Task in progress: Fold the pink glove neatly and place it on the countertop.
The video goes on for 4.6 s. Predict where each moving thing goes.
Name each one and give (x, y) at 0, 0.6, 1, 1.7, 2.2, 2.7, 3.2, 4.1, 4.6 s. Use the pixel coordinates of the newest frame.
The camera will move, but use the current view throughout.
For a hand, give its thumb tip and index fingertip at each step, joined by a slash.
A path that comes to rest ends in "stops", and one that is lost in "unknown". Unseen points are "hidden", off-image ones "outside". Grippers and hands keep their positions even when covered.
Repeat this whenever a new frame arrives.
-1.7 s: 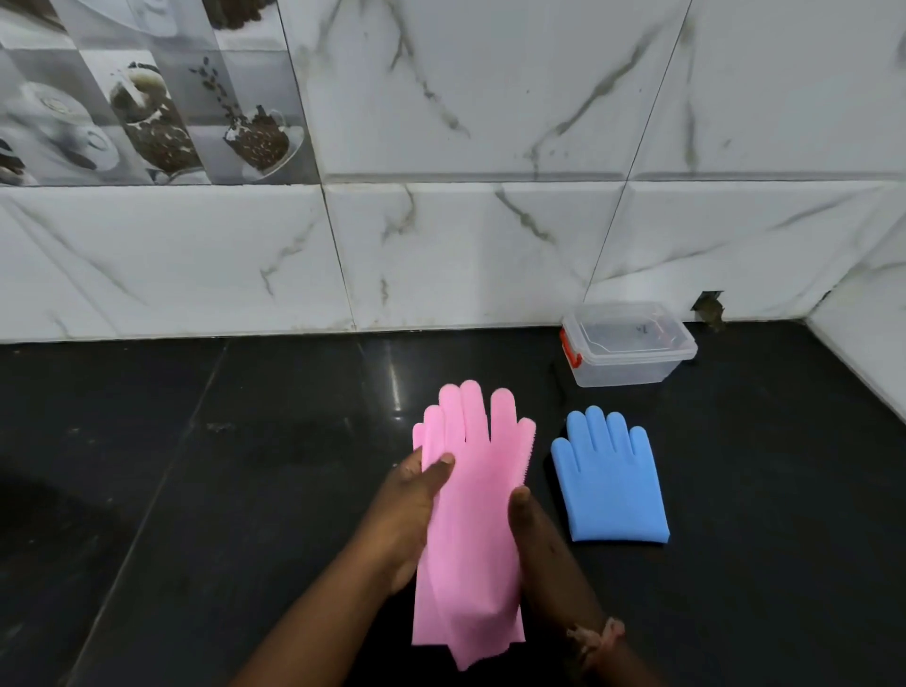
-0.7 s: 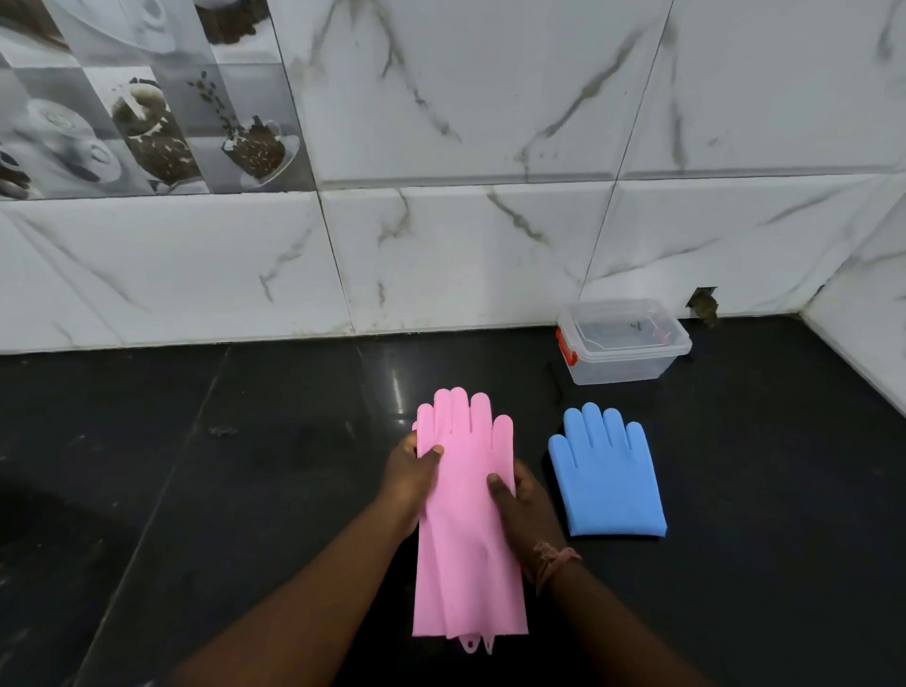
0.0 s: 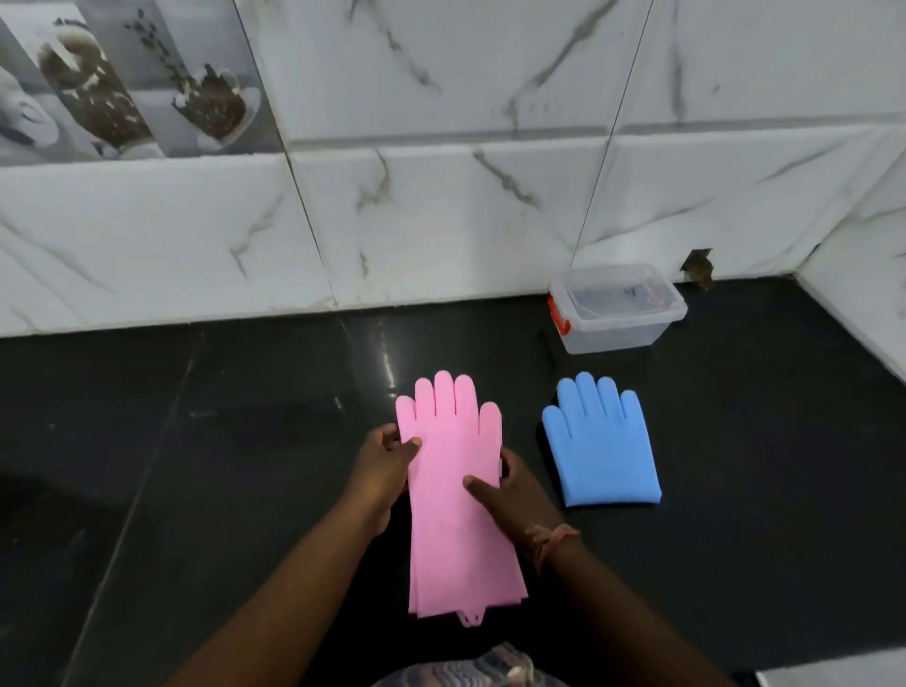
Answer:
pink rubber gloves: (456, 499) (460, 505) (459, 504) (461, 498) (464, 493) (461, 494) (462, 499) (457, 469) (448, 437)
left hand: (420, 437)/(410, 429) (433, 562)/(418, 555) (440, 557)/(426, 558) (420, 446)/(410, 449) (419, 449)/(408, 448) (418, 463)/(399, 441) (427, 504)/(419, 514) (469, 433)/(460, 435) (412, 459)/(412, 480)
right hand: (464, 473)/(488, 448) (505, 556)/(512, 555) (505, 549)/(524, 560) (480, 442)/(496, 446) (485, 437)/(499, 448) (485, 456)/(502, 454) (510, 501)/(512, 504) (499, 494)/(494, 485) (485, 425)/(489, 441)

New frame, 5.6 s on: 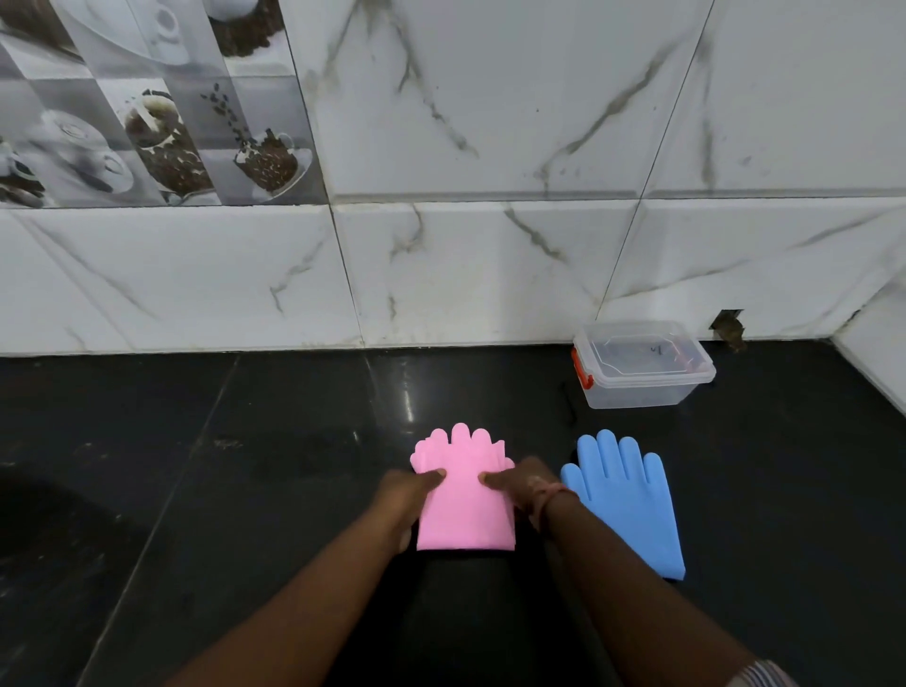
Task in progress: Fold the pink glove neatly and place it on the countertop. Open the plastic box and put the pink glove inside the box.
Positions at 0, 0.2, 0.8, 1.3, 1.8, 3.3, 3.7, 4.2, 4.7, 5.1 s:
pink rubber gloves: (464, 492) (461, 497) (473, 524) (470, 549) (517, 501) outside stops
clear plastic box with red latches: (641, 378) (641, 378) (641, 378) (641, 378) (641, 378) (412, 649) outside (432, 678) outside outside
clear plastic lid: (646, 353) (646, 353) (646, 353) (646, 353) (646, 353) (412, 636) (428, 661) (423, 680) (401, 501) (308, 522)
left hand: (443, 479)/(439, 484) (441, 485)/(443, 475) (394, 551)/(446, 527) (443, 497)/(437, 498) (472, 476)/(461, 477) (315, 603)/(364, 607) (333, 631)/(361, 618) (349, 640)/(368, 623) (316, 619)/(354, 622) (363, 616)/(371, 621)
right hand: (480, 477)/(502, 473) (485, 487)/(485, 476) (520, 551)/(493, 529) (488, 515)/(503, 514) (518, 472)/(539, 463) (471, 545)/(468, 540) outside/(386, 572) outside/(352, 596) (445, 454)/(411, 451) (351, 497)/(357, 487)

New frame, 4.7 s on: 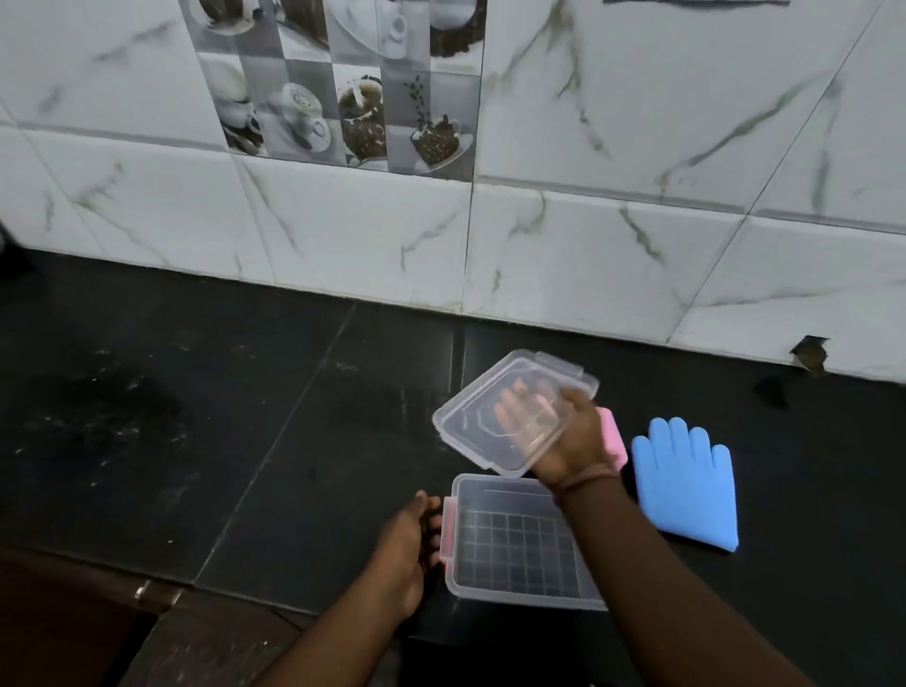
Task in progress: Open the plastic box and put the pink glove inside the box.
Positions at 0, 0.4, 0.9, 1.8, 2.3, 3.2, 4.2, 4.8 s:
pink rubber gloves: (609, 436) (609, 436) (586, 440) (662, 479) (629, 494) (581, 532) (551, 530) (539, 520)
clear plastic box with red latches: (520, 543) (511, 537) (551, 530) (602, 545) stops
clear plastic lid: (514, 412) (429, 422) stops
left hand: (425, 495)/(451, 507) (464, 498)/(465, 508) (470, 496)/(469, 504) (465, 398)/(496, 424) (501, 446)/(502, 445) (490, 518)/(466, 509) (488, 532)/(492, 474) (478, 513)/(475, 489)
right hand: (552, 385)/(521, 381) (458, 414)/(463, 409) (574, 439)/(604, 432) (564, 453)/(543, 430) (581, 454)/(543, 445) (563, 505)/(546, 483) (547, 497)/(553, 481) (525, 546)/(514, 491)

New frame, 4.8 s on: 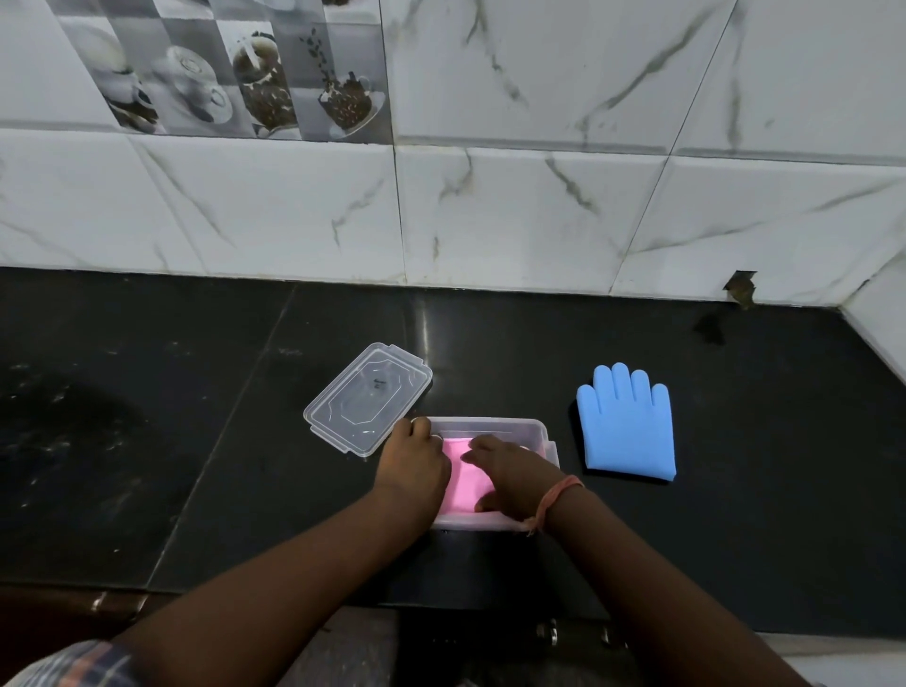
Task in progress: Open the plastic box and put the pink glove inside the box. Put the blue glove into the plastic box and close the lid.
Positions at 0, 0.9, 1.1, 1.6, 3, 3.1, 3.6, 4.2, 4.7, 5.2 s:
pink rubber gloves: (466, 477) (476, 479) (478, 482) (488, 489) (513, 504) stops
blue rubber gloves: (627, 425) (627, 425) (627, 425) (627, 425) (617, 397) (596, 372) (471, 409) (462, 423) (468, 418) (469, 430)
left hand: (428, 479)/(425, 457) (433, 465)/(435, 443) (432, 473)/(434, 446) (441, 474)/(442, 447) (494, 398)/(502, 400) (507, 371)/(519, 395) (452, 395)/(477, 388) (461, 438)/(478, 415) (466, 428)/(484, 411) (462, 442)/(470, 414)
right hand: (476, 504)/(463, 453) (516, 482)/(485, 449) (510, 486)/(500, 463) (494, 475)/(502, 465) (605, 403)/(619, 391) (593, 397)/(603, 364) (536, 480)/(481, 442) (446, 472)/(475, 402) (452, 441)/(469, 394) (524, 422)/(551, 405)

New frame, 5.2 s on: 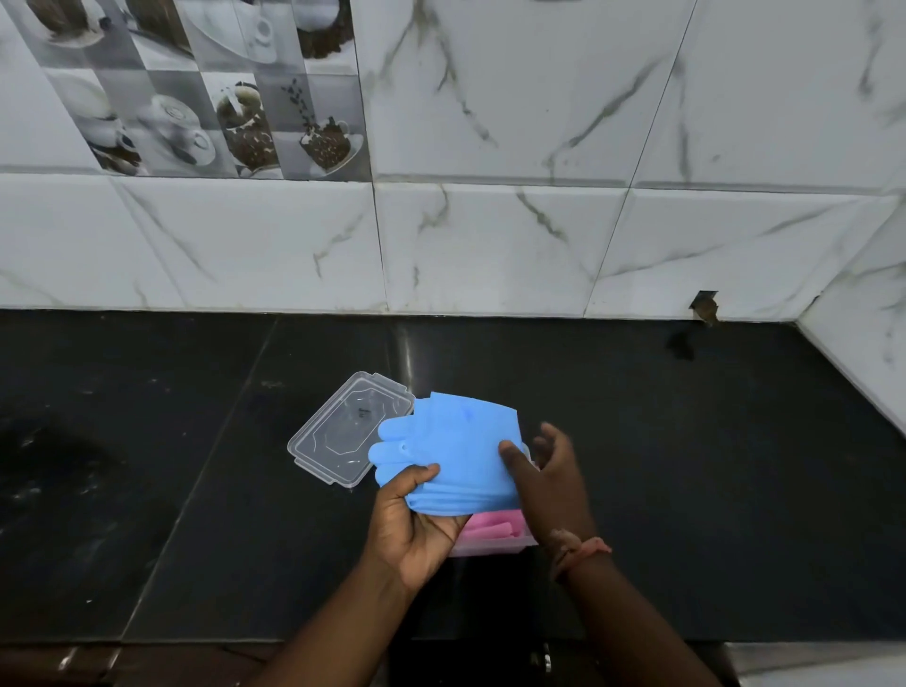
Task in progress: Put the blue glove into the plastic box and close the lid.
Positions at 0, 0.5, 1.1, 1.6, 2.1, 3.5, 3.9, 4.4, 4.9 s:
blue rubber gloves: (453, 453) (469, 483) (462, 492) (477, 496) (472, 500) (470, 497) (468, 503) (464, 496) (464, 496)
clear plastic lid: (351, 428) (351, 428) (351, 428) (351, 428) (351, 428) (351, 428) (351, 428) (357, 422) (365, 403)
left hand: (447, 467)/(454, 438) (428, 465)/(430, 457) (418, 478)/(409, 441) (463, 510)/(466, 449) (460, 503)/(463, 456) (451, 517)/(451, 479) (451, 526)/(454, 457) (348, 451)/(356, 430) (334, 471)/(352, 437)
right hand: (507, 443)/(532, 425) (508, 484)/(526, 451) (503, 490)/(519, 441) (489, 489)/(487, 446) (482, 486)/(478, 458) (501, 531)/(481, 471) (482, 503)/(469, 455) (495, 444)/(490, 437) (480, 425)/(493, 447)

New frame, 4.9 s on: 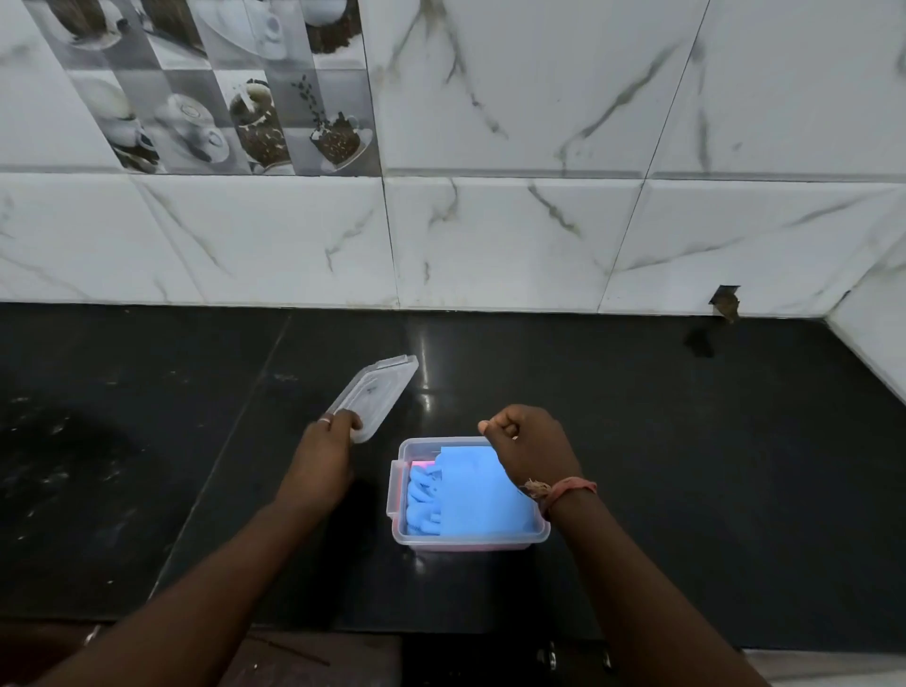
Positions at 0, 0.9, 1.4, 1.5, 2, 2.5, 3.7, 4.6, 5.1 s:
pink rubber gloves: (422, 465) hidden hidden hidden hidden hidden hidden hidden (497, 349)
blue rubber gloves: (469, 493) (469, 493) (469, 493) (469, 493) (469, 493) (469, 493) (470, 473) (487, 383) (500, 318)
clear plastic box with red latches: (467, 494) (467, 494) (467, 494) (467, 494) (467, 494) (467, 494) (471, 476) (489, 387) (500, 326)
clear plastic lid: (372, 397) (468, 479) (468, 486) (469, 486) (470, 487) (472, 474) (471, 467) (488, 374) (500, 308)
left hand: (342, 463)/(359, 430) (408, 460)/(409, 447) (401, 467)/(400, 444) (400, 465)/(395, 437) (405, 428)/(422, 476) (408, 415)/(400, 457) (405, 446)/(401, 437) (434, 359)/(448, 369) (449, 311)/(458, 312)
right hand: (484, 421)/(497, 443) (537, 429)/(528, 447) (532, 436)/(527, 443) (533, 437)/(531, 439) (522, 426)/(514, 451) (521, 417)/(538, 457) (533, 441)/(546, 421) (542, 367)/(551, 377) (550, 311)/(549, 311)

